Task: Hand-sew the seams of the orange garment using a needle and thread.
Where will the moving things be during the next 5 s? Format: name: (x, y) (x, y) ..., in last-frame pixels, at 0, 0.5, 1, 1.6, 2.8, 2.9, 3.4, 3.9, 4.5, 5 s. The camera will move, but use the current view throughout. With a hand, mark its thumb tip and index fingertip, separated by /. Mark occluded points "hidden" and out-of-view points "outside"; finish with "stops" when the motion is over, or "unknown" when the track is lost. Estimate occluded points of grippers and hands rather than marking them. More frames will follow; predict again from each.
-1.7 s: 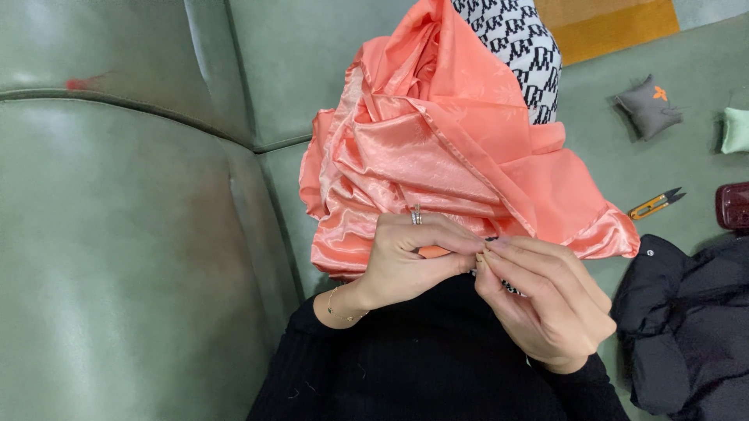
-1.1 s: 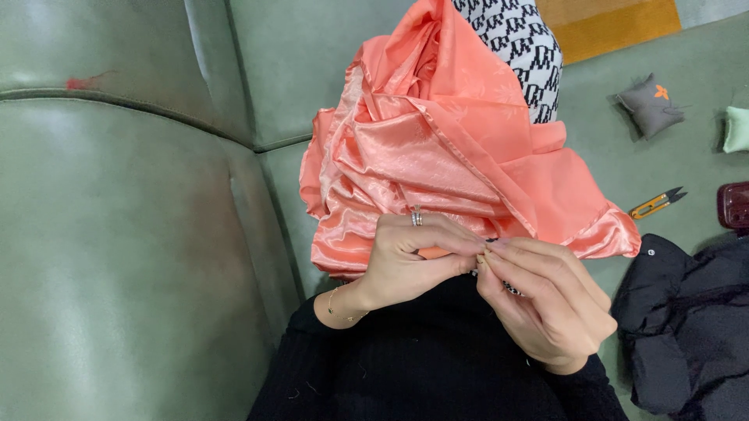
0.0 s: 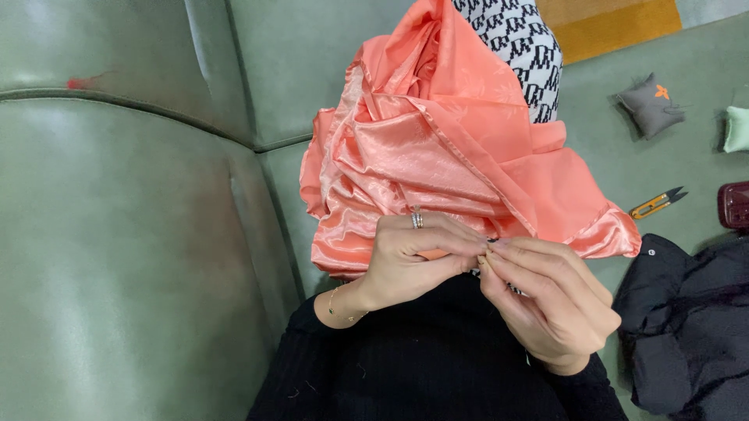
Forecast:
sewing needle with thread: (486, 249) (482, 239) (493, 240) (484, 241) (459, 204) (451, 194) (439, 147) (456, 108) stops
orange thread snips: (658, 203) (658, 203) (658, 203) (658, 203) (658, 203) (658, 203) (658, 203) (678, 195) (462, 233) (662, 203)
left hand: (482, 261)/(481, 251) (481, 235)/(482, 231) (488, 251)/(489, 236) (486, 266)/(489, 250) (456, 205)/(459, 202) (450, 194)/(450, 192) (441, 151)/(428, 148) (468, 117)/(455, 110) (476, 112)/(464, 110) (471, 121)/(465, 115)
right hand: (480, 251)/(495, 259) (479, 232)/(498, 228) (494, 222)/(487, 224) (489, 231)/(484, 235) (528, 200)/(525, 198) (516, 204)/(512, 202) (577, 183)/(579, 194) (675, 191)/(683, 202) (437, 229)/(436, 223) (650, 202)/(680, 194)

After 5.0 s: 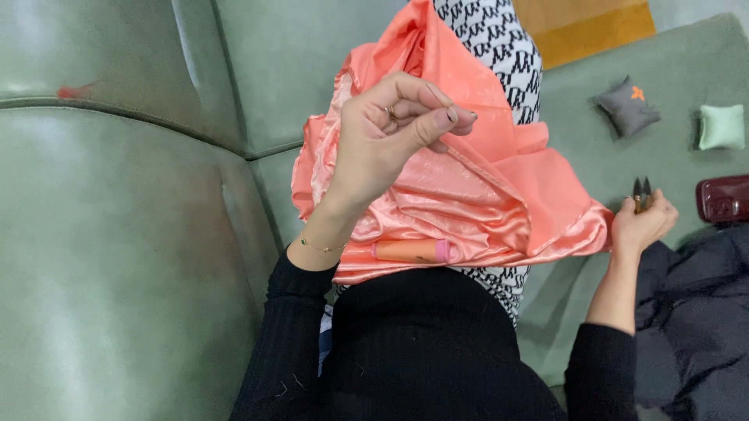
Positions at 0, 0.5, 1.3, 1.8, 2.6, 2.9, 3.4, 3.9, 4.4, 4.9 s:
sewing needle with thread: (438, 98) (457, 118) (344, 36) (317, 57) (290, 83) (308, 103) (345, 144) (341, 141) (488, 239) (520, 213)
left hand: (451, 116)/(445, 110) (461, 134)/(455, 134) (366, 59)/(365, 51) (318, 69)/(318, 58) (290, 92)/(293, 82) (440, 253)/(442, 250) (355, 147)/(353, 151) (344, 148)/(341, 146) (480, 252)/(486, 249) (418, 122)/(424, 103)
right hand: (631, 199)/(659, 190) (540, 385)/(550, 381) (478, 217)/(469, 219) (494, 217)/(494, 222) (532, 197)/(521, 200) (593, 144)/(587, 130) (476, 214)/(488, 225) (501, 305)/(543, 305) (505, 261)/(496, 234) (523, 208)/(528, 213)

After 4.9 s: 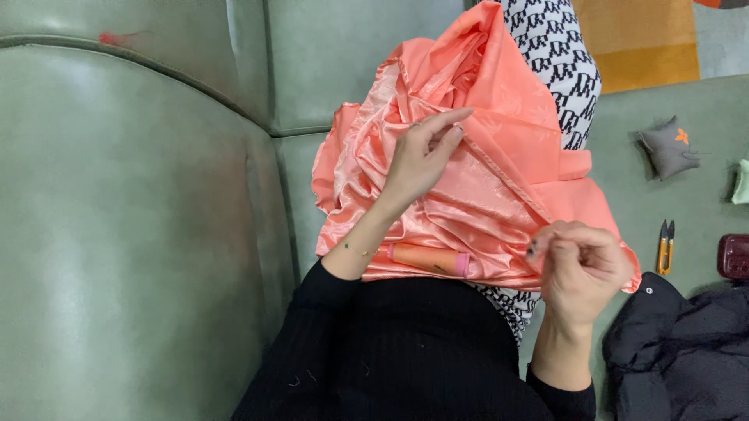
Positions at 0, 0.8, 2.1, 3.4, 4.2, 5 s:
sewing needle with thread: (550, 236) (472, 234) stops
left hand: (460, 128)/(470, 109) (459, 220)/(458, 200) (464, 228)/(462, 203) (462, 232)/(463, 198) (463, 224)/(465, 195) (464, 231)/(468, 197)
right hand: (555, 233)/(558, 238) (479, 236)/(483, 231) (472, 238)/(477, 235) (470, 234)/(472, 235) (480, 236)/(476, 231) (477, 240)/(478, 237)

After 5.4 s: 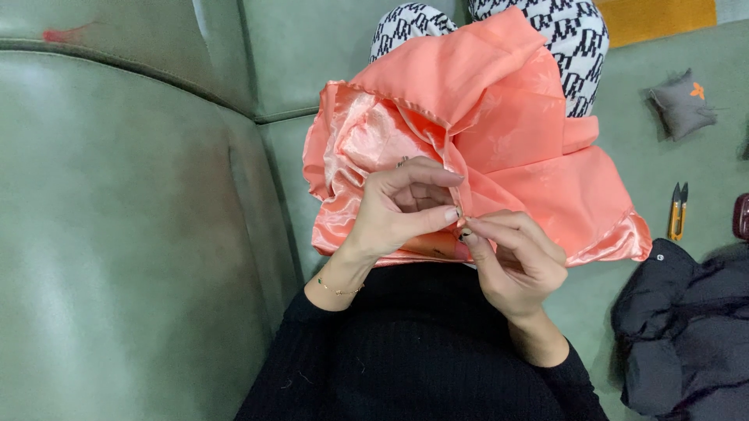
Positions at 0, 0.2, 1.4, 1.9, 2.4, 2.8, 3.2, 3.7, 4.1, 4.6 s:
sewing needle with thread: (462, 221) (465, 218) (472, 216) (469, 206) (464, 212) (464, 214) (466, 212) (464, 212) (463, 214) (475, 207)
left hand: (459, 216)/(458, 177) (463, 216)/(463, 179) (467, 215)/(466, 173) (457, 194)/(455, 173) (458, 204)/(459, 172) (458, 204)/(459, 172) (458, 205)/(457, 172) (459, 208)/(458, 174) (459, 209)/(458, 175) (466, 206)/(470, 183)
right hand: (467, 224)/(471, 222) (470, 225)/(473, 220) (477, 220)/(478, 213) (477, 217)/(475, 210) (477, 214)/(472, 215) (470, 217)/(468, 216) (477, 216)/(471, 212) (473, 220)/(471, 213) (471, 215)/(469, 216) (473, 205)/(481, 212)

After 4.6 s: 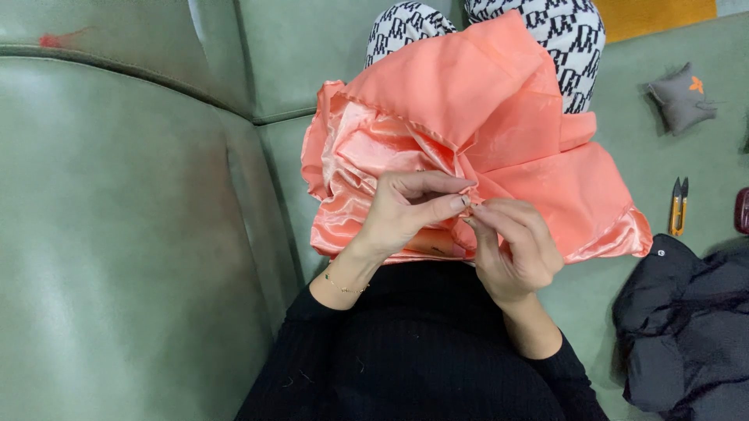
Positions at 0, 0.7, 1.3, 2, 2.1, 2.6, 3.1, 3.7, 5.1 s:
sewing needle with thread: (470, 205) (469, 190) (575, 100) (645, 33) (606, 52) (629, 27) (640, 2) outside (488, 214)
left hand: (462, 204)/(466, 181) (470, 208)/(473, 177) (477, 216)/(478, 154) (477, 218)/(479, 153) (475, 216)/(475, 149) (478, 215)/(474, 152) (478, 218)/(478, 156) (476, 222)/(479, 160) (474, 209)/(471, 175)
right hand: (469, 203)/(476, 209) (469, 191)/(477, 182) (565, 101)/(562, 107) (641, 32)/(642, 36) (596, 50)/(612, 45) (629, 21)/(633, 20) (639, 4)/outside outside (494, 216)/(495, 213)

